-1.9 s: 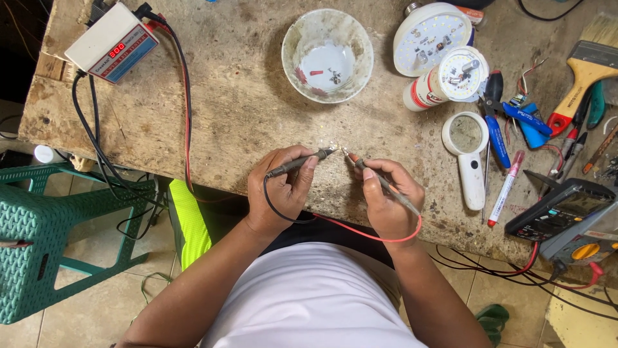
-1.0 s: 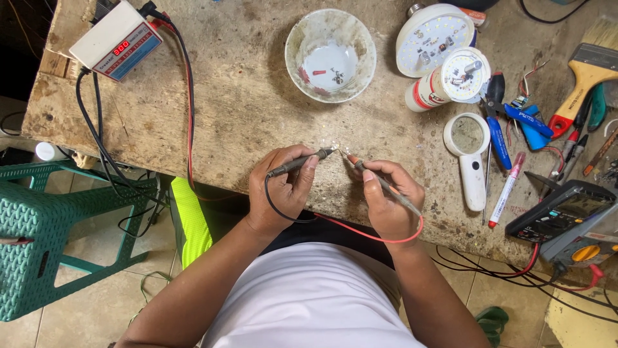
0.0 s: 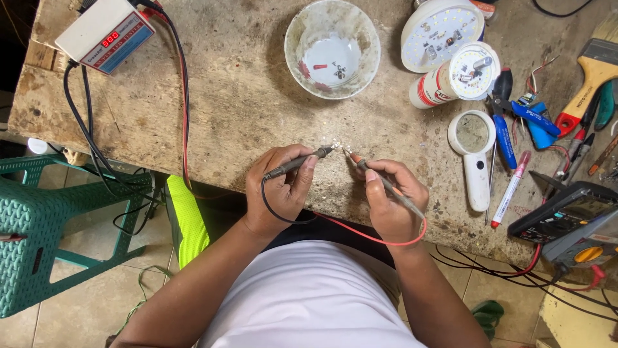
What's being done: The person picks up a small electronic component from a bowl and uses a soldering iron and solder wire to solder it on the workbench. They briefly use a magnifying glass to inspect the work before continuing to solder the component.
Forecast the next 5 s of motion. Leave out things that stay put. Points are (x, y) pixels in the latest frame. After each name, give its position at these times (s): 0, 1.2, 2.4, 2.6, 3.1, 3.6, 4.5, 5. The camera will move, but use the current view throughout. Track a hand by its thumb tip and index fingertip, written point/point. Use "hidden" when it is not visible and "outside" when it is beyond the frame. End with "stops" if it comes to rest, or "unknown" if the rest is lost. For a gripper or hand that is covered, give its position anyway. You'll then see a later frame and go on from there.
right hand: (373, 174)/(370, 169) (373, 172)/(371, 168) (375, 175)/(373, 171) (375, 175)/(373, 171) (375, 175)/(373, 170) (374, 174)/(372, 170) (383, 171)/(382, 168) (376, 176)/(373, 173)

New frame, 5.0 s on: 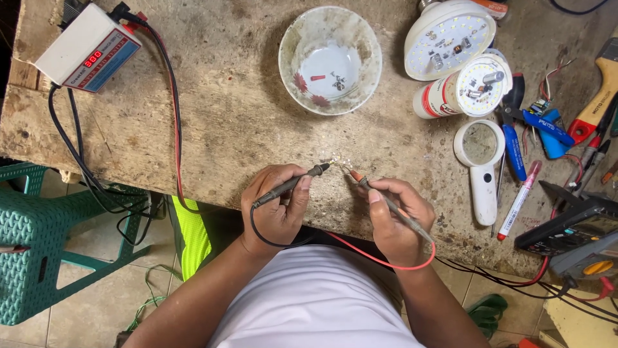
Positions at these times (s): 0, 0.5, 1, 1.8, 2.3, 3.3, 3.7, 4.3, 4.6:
right hand: (378, 194)/(376, 190) (366, 192)/(364, 186) (372, 192)/(369, 185) (374, 194)/(371, 187) (373, 193)/(371, 187) (380, 190)/(377, 184) (369, 193)/(368, 188) (362, 191)/(362, 184) (370, 189)/(369, 181)

